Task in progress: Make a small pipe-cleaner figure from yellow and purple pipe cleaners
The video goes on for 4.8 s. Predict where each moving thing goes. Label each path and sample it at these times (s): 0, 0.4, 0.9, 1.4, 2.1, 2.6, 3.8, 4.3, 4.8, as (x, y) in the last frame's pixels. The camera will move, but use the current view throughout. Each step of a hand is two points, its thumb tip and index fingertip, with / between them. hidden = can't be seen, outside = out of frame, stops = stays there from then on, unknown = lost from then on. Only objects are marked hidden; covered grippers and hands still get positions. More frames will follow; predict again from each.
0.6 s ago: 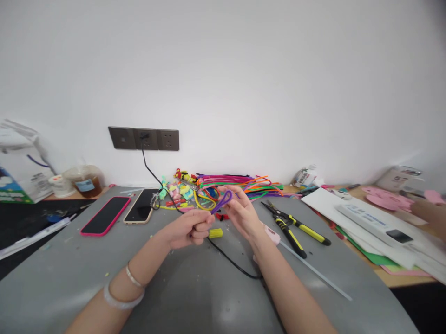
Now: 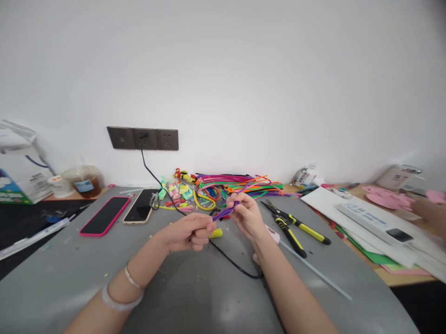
purple pipe cleaner: (224, 212) (222, 206) (225, 211) (219, 203) (221, 204) (221, 205) (222, 209) (214, 199) (219, 202)
yellow and black pliers: (287, 224) (287, 224) (287, 224) (287, 222) (329, 220) (249, 249) (252, 247) (290, 220) (289, 220)
left hand: (217, 221)/(205, 232) (214, 216)/(216, 226) (216, 216)/(221, 215) (212, 211)/(216, 218) (215, 213)/(218, 220) (213, 212)/(218, 219) (214, 215)/(221, 222) (209, 208)/(212, 212) (215, 211)/(209, 220)
right hand: (235, 206)/(236, 202) (231, 202)/(230, 196) (232, 205)/(236, 213) (282, 227)/(291, 221) (317, 226)/(307, 216) (253, 257)/(233, 257) (250, 244)/(239, 253) (274, 222)/(266, 218) unknown

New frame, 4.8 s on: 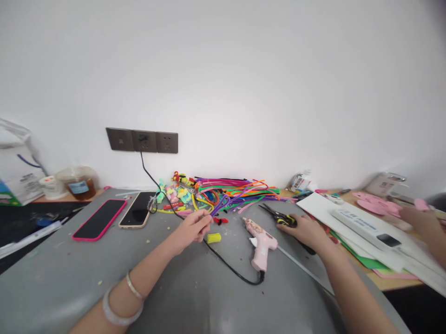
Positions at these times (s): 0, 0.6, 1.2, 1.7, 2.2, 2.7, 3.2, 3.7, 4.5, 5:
purple pipe cleaner: (219, 207) (225, 226) (211, 214) (215, 214) (223, 206) (218, 210) (209, 213) (210, 216) (208, 212) (209, 220)
straight purple pipe cleaner piece: hidden (237, 222) (281, 201) (262, 211) stops
left hand: (215, 215)/(209, 225) (224, 231)/(219, 239) (215, 215)/(215, 212) (216, 217)/(214, 213) (210, 210)/(203, 205) (211, 213)/(206, 216) (204, 207)/(203, 215) (207, 218)/(204, 222) (204, 205)/(204, 213) (209, 224)/(205, 228)

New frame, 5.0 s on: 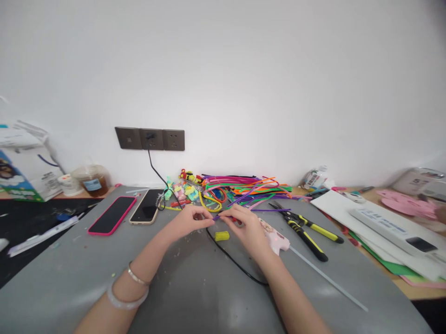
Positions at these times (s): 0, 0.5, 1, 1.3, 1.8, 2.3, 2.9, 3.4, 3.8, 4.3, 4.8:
purple pipe cleaner: (216, 218) (216, 218) (216, 228) (217, 211) (216, 220) (217, 226) (217, 217) (217, 219) (215, 212) (217, 211) (217, 218)
left hand: (216, 222)/(212, 225) (215, 221)/(209, 225) (217, 207)/(212, 214) (211, 207)/(210, 213) (217, 222)/(208, 225) (217, 210)/(208, 218) (215, 220)/(210, 223) (217, 224)/(211, 227) (214, 208)/(210, 214) (215, 205)/(213, 213) (217, 223)/(211, 228)
right hand: (222, 215)/(219, 219) (222, 217)/(222, 221) (213, 218)/(218, 224) (224, 213)/(222, 218) (222, 217)/(220, 221) (214, 221)/(218, 226) (224, 216)/(219, 218) (224, 218)/(221, 221) (220, 218)/(222, 223) (221, 216)/(223, 222) (223, 217)/(221, 220)

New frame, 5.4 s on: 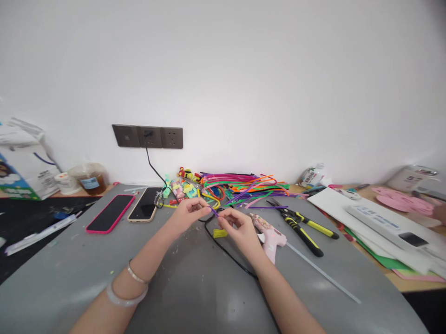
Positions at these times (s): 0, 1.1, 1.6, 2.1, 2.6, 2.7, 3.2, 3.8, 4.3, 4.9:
purple pipe cleaner: (214, 212) (217, 214) (216, 212) (214, 217) (218, 214) (217, 215) (214, 212) (215, 217) (224, 201) (224, 209)
yellow pipe cleaner coil: (220, 233) (220, 233) (220, 233) (220, 233) (220, 233) (220, 233) (220, 233) (220, 233) (221, 231) (215, 209)
left hand: (214, 209)/(208, 215) (217, 217)/(215, 222) (214, 207)/(211, 216) (215, 206)/(213, 218) (215, 211)/(212, 220) (217, 216)/(211, 224) (213, 204)/(206, 213) (217, 207)/(212, 219) (225, 238)/(226, 231) (220, 214)/(216, 208)
right hand: (219, 218)/(219, 221) (222, 215)/(218, 218) (221, 216)/(221, 222) (212, 219)/(215, 225) (225, 214)/(220, 217) (224, 215)/(220, 218) (219, 217)/(217, 221) (209, 223)/(212, 226) (233, 207)/(230, 209) (230, 208)/(229, 218)

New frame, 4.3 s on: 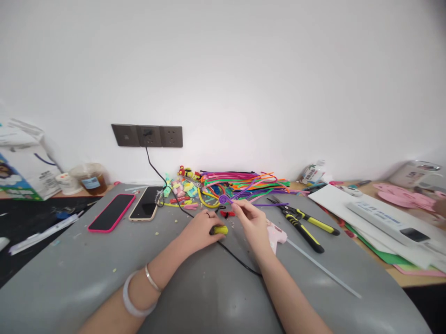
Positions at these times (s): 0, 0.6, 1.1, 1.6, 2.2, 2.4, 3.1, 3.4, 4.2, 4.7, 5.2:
purple pipe cleaner: (224, 199) (224, 207) (223, 206) (220, 207) (220, 212) (221, 211) (219, 209) (226, 210) (235, 237) stops
yellow pipe cleaner coil: (221, 229) (215, 207) (214, 207) (214, 210) (217, 210) (217, 210) (215, 208) (220, 215) (222, 216) stops
pink hot glue gun: (275, 234) (275, 234) (275, 234) (275, 234) (275, 234) (275, 234) (275, 234) (275, 234) (271, 233) (280, 233) (289, 223)
left hand: (226, 236)/(226, 229) (220, 212)/(216, 206) (220, 210)/(218, 204) (221, 208)/(219, 206) (223, 216)/(224, 209) (223, 215)/(225, 210) (221, 210)/(222, 208) (224, 219)/(223, 210) (225, 223)/(218, 218) (227, 219)/(224, 215) (223, 217)/(226, 212)
right hand: (233, 205)/(230, 207) (230, 206)/(229, 215) (229, 209)/(226, 214) (227, 212)/(224, 216) (224, 212)/(222, 214) (225, 211)/(225, 215) (223, 212)/(224, 217) (231, 208)/(231, 213) (265, 248)/(259, 243) (276, 245)/(272, 251) (295, 241)/(275, 231)

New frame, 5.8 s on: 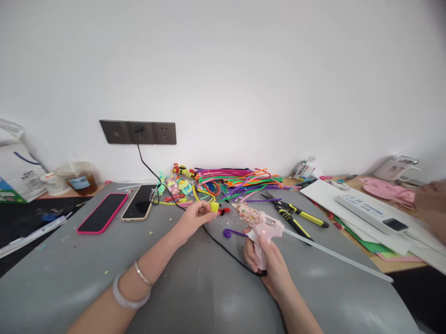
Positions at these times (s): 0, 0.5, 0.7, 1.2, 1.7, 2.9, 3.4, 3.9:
pink hot glue gun: (262, 227) (256, 232) (254, 233) (253, 233) (255, 232) (255, 233) stops
right hand: (260, 235)/(244, 234) (250, 243)/(251, 271) (248, 243)/(242, 260) (247, 243)/(239, 252) (248, 241)/(240, 249) (247, 242)/(243, 258) (244, 244)/(249, 271) (244, 245)/(250, 272)

